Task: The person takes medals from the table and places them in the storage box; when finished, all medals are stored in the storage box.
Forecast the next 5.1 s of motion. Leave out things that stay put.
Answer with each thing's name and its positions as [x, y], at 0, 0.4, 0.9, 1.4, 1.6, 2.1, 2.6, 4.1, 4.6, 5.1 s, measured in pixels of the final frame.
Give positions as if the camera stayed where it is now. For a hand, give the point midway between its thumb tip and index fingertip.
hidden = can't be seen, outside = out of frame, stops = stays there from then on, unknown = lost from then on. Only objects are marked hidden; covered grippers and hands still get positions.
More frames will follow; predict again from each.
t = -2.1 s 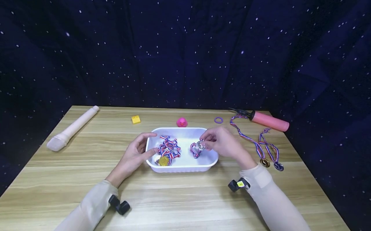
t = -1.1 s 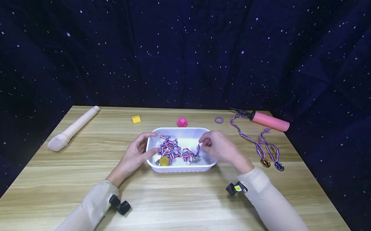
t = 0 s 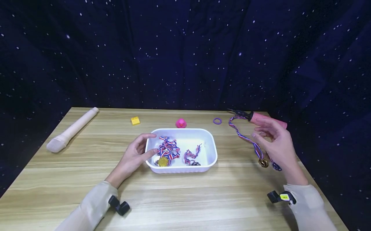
bronze medal with striped ribbon: [263, 163] [263, 163] [263, 163] [264, 162] [263, 162] [262, 163] [258, 164] [260, 118] [262, 89] [263, 48]
right hand: [249, 127] [257, 143] [256, 154] [255, 160] [255, 161] [253, 162] [251, 163] [251, 119] [255, 90] [252, 51]

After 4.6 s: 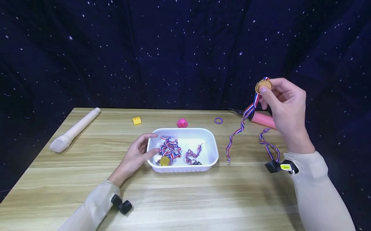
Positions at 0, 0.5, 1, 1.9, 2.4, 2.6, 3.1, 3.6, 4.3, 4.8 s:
bronze medal with striped ribbon: [263, 87] [262, 46] [227, 63] [212, 108] [213, 120] [211, 123] [201, 138] [200, 147] [198, 152] [199, 153]
right hand: [255, 88] [253, 49] [220, 64] [208, 109] [207, 119] [205, 121] [197, 137] [197, 143] [198, 141] [213, 123]

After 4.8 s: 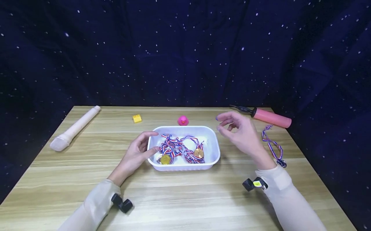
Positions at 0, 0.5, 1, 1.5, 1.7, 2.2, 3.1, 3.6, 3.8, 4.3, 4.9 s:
silver medal with striped ribbon: [282, 163] [282, 163] [282, 163] [282, 163] [282, 163] [281, 161] [285, 162] [276, 159] [273, 156] [268, 142] [252, 121]
right hand: [213, 123] [247, 113] [275, 127] [276, 146] [275, 151] [273, 157] [272, 160] [267, 158] [264, 155] [260, 141] [246, 119]

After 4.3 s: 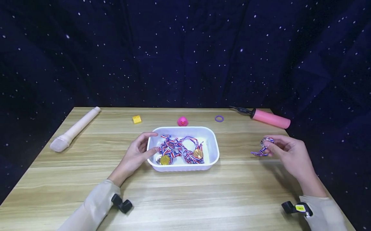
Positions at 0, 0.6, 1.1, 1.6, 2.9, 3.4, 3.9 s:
silver medal with striped ribbon: [267, 142] [250, 121] [230, 105] [212, 112] [200, 144] [199, 152] [199, 153]
right hand: [259, 141] [245, 120] [226, 103] [207, 110] [198, 140] [197, 148] [198, 147]

